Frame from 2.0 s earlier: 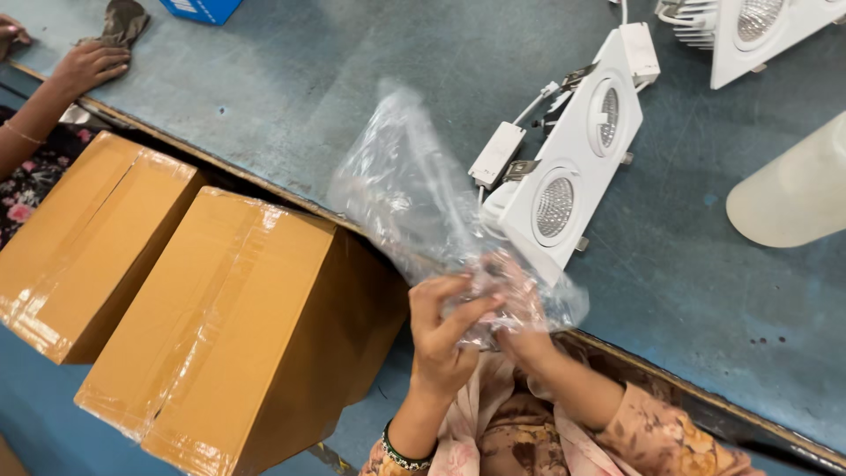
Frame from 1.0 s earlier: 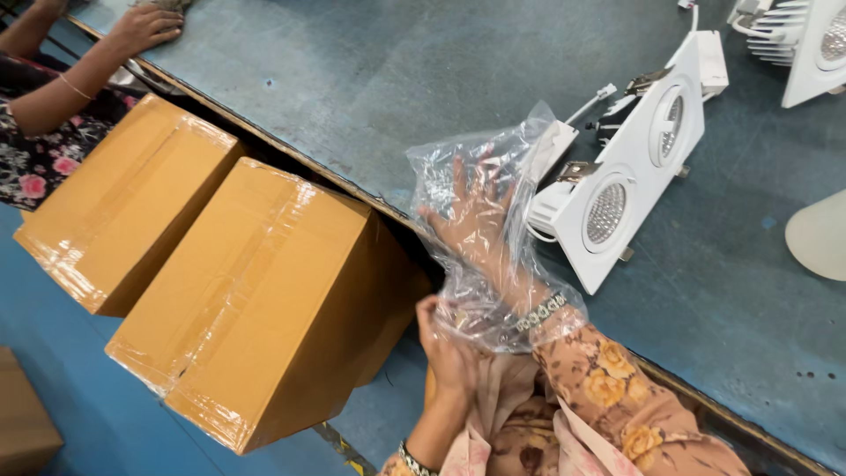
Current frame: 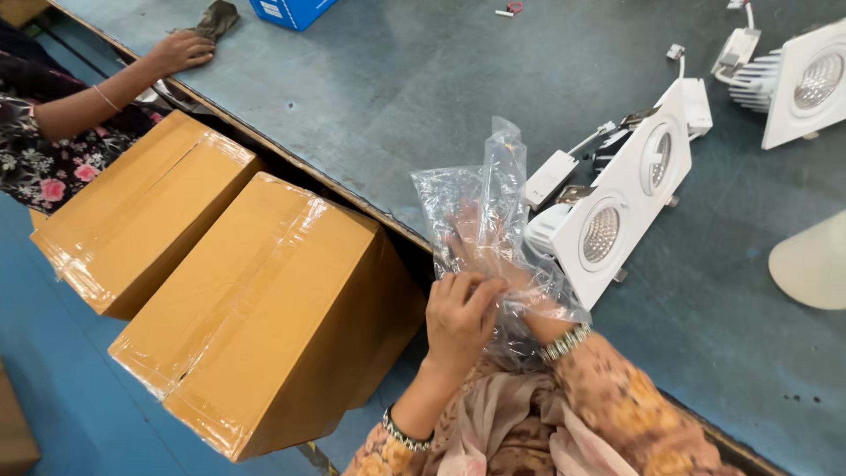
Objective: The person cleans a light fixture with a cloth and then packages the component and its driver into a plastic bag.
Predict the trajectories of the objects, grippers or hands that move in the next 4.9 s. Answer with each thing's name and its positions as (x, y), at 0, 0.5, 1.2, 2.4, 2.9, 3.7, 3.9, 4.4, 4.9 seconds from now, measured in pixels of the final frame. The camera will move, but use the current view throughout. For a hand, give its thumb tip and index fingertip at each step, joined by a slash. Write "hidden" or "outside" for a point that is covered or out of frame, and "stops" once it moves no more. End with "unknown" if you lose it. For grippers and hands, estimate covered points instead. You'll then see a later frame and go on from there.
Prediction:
clear plastic bag: (489, 238) (453, 204) (457, 159) (439, 158) (432, 156) (457, 162) (440, 158) stops
white twin-lamp light fixture: (621, 196) (621, 196) (621, 196) (660, 242) (613, 260) (620, 268) stops
white driver box with cable: (697, 106) (697, 106) (697, 106) (725, 204) (748, 276) (755, 243) (627, 244) (638, 244) (638, 244)
white driver box with cable: (550, 177) (550, 177) (550, 177) (550, 177) (550, 177) (550, 177) (550, 177) (550, 177) (617, 123)
left hand: (496, 292)/(502, 281) (454, 195)/(461, 184) (490, 189)/(485, 179) (462, 184)/(461, 172) (456, 173)/(453, 173) (477, 184)/(475, 176) (463, 185)/(460, 177) stops
right hand: (497, 219)/(473, 202) (554, 406)/(545, 396) (694, 164)/(704, 139) (750, 272)/(786, 243) (624, 357)/(591, 339) (737, 255)/(769, 222) (628, 262)/(619, 230) (653, 122)/(630, 93) (643, 126)/(631, 114)

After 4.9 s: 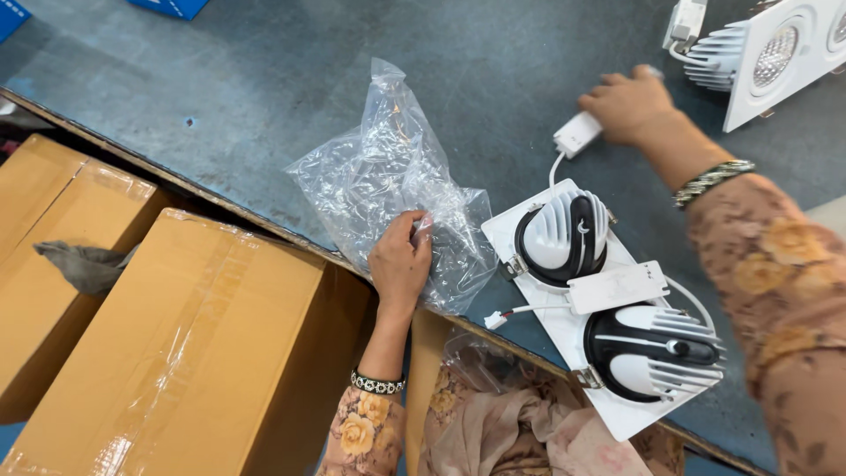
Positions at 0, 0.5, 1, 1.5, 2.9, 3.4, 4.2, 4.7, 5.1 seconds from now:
clear plastic bag: (390, 185) (392, 183) (388, 185) (384, 180) (439, 227) (429, 209) stops
white driver box with cable: (617, 287) (617, 287) (617, 287) (617, 287) (617, 287) (652, 291) (607, 304) (632, 297) (632, 297)
white driver box with cable: (582, 131) (657, 187) (603, 287) (601, 293) (638, 274) (647, 272) (641, 268) (622, 269) (624, 269)
left hand: (422, 225)/(420, 217) (430, 223)/(424, 218) (429, 223)/(423, 220) (430, 224)/(422, 218) (559, 291)/(553, 263) (598, 282)/(595, 247) (605, 286)/(601, 242) (570, 318)/(587, 245) (570, 317)/(584, 245)
right hand: (604, 124)/(590, 110) (669, 199)/(667, 142) (630, 300)/(608, 241) (655, 295)/(628, 242) (760, 316)/(767, 278) (694, 282)/(679, 261) (654, 279)/(645, 260) (776, 342)/(764, 339) (690, 421)/(631, 413)

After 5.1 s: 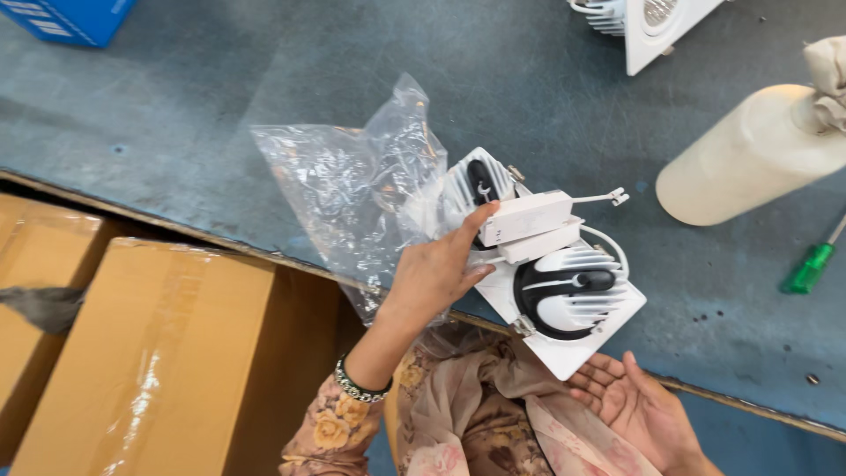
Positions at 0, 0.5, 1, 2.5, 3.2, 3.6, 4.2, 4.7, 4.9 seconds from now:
clear plastic bag: (360, 192) (360, 192) (360, 192) (331, 151) (341, 131) (345, 135) (340, 115) (377, 145) (375, 164)
white twin-lamp light fixture: (531, 262) (539, 253) (537, 244) (540, 242) (527, 260) (511, 257) (503, 253) (509, 247) (487, 248)
white driver box with cable: (542, 243) (538, 232) (536, 229) (543, 235) (527, 250) (513, 247) (496, 246) (507, 229) hidden
white driver box with cable: (526, 217) (516, 211) (516, 209) (516, 207) (494, 228) (480, 226) (461, 224) (481, 202) (475, 205)
left hand: (494, 272)/(488, 201) (481, 262)/(472, 196) (477, 269)/(470, 193) (461, 130)/(452, 138) (432, 119)/(422, 120) (416, 144)/(414, 147) (493, 146)/(491, 143) (459, 198)/(466, 193) (549, 199)/(548, 191)
right hand: (629, 355)/(579, 357) (638, 303)/(596, 289) (645, 274)/(606, 260) (669, 295)/(623, 274) (658, 301)/(607, 286) (635, 290)/(588, 279) (622, 293)/(569, 271) (620, 282)/(574, 259) (597, 287)/(555, 268)

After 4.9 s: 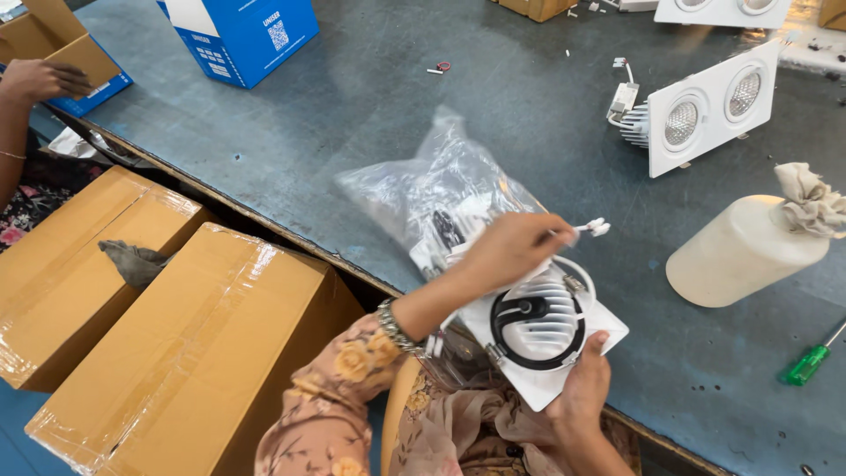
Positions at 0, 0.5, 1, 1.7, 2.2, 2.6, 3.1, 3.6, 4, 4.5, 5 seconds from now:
clear plastic bag: (443, 198) (463, 206) (476, 216) (473, 225) (480, 241) (480, 237) (476, 244) (459, 237) (472, 234) (497, 250) (491, 245)
white twin-lamp light fixture: (513, 294) (512, 290) (511, 290) (511, 281) (500, 272) (491, 269) (485, 260) (475, 261) (484, 261) (487, 258) (484, 248)
white driver box with cable: (511, 250) (499, 255) hidden hidden (489, 232) (481, 226) (496, 217) (470, 218) (462, 219) (474, 219) (486, 219)
left hand: (572, 240)/(572, 237) (510, 313)/(508, 278) (571, 245)/(580, 221) (545, 280)/(542, 231) (547, 324)/(566, 314) (433, 303)/(427, 294) (478, 387)/(475, 393) (544, 321)/(546, 279) (554, 236)/(553, 236) (672, 395)/(671, 382) (530, 305)/(534, 295)
right hand: (605, 333)/(570, 318) (602, 333)/(571, 314) (583, 339)/(560, 322) (587, 326)/(567, 308) (559, 326)/(545, 318) (560, 315)/(534, 304) (543, 306)/(520, 293) (515, 319)/(503, 300) (517, 314)/(506, 294) (534, 300)/(515, 295) (535, 305)/(517, 296)

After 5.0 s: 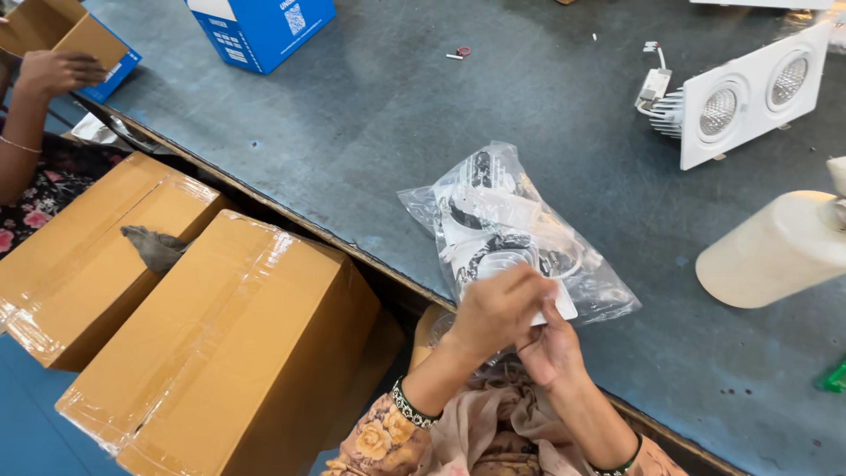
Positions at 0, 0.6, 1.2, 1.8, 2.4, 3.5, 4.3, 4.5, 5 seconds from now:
clear plastic bag: (509, 235) (455, 205) (445, 190) (331, 150) (296, 122) stops
white twin-lamp light fixture: (500, 238) (444, 206) (437, 191) (331, 153) (296, 124) stops
white twin-lamp light fixture: (749, 98) (749, 98) (749, 98) (749, 98) (749, 98) (609, 168) (559, 212) (558, 207) (561, 201)
white driver box with cable: (500, 208) (449, 176) hidden hidden hidden hidden hidden hidden hidden
white plastic bottle: (777, 249) (777, 249) (777, 249) (777, 249) (777, 249) (777, 249) (771, 250) (772, 247) outside
off-white cloth: (838, 185) (838, 185) (838, 185) (838, 185) (838, 185) (838, 185) outside stops
left hand: (548, 297)/(552, 287) (471, 268)/(478, 259) (476, 214)/(469, 202) (331, 163)/(328, 157) (596, 181)/(588, 172) (532, 203)/(521, 205) (464, 230)/(469, 227) (473, 233)/(476, 226) (476, 231)/(478, 225)
right hand: (549, 296)/(531, 287) (482, 296)/(454, 302) (512, 343)/(490, 345) (536, 347)/(516, 348) (653, 351)/(636, 344) (659, 347)/(645, 337) (739, 260)/outside (754, 244)/outside outside

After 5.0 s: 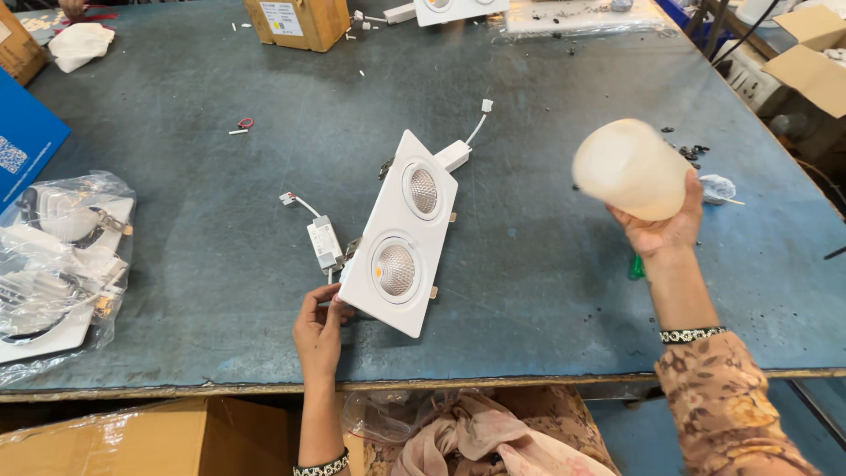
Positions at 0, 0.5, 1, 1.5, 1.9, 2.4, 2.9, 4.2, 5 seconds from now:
white plastic bottle: (632, 169) (564, 201) (562, 209) stops
off-white cloth: (592, 142) (589, 144) (586, 149) (639, 96) (480, 166) (442, 188) (377, 204) (364, 246) (390, 180)
left hand: (339, 294)/(338, 286) (341, 298)/(339, 291) (343, 301)/(340, 295) (340, 303)/(337, 297) (339, 302)/(338, 295) (357, 321)/(318, 275) (396, 311)/(353, 271) stops
right hand: (695, 171)/(655, 153) (571, 200)/(596, 149) (609, 160)/(601, 148) (647, 89)/(640, 86) (504, 162)/(503, 162) (457, 180)/(463, 179) (386, 229)/(379, 218) (382, 264)/(371, 258) (405, 194)/(394, 187)

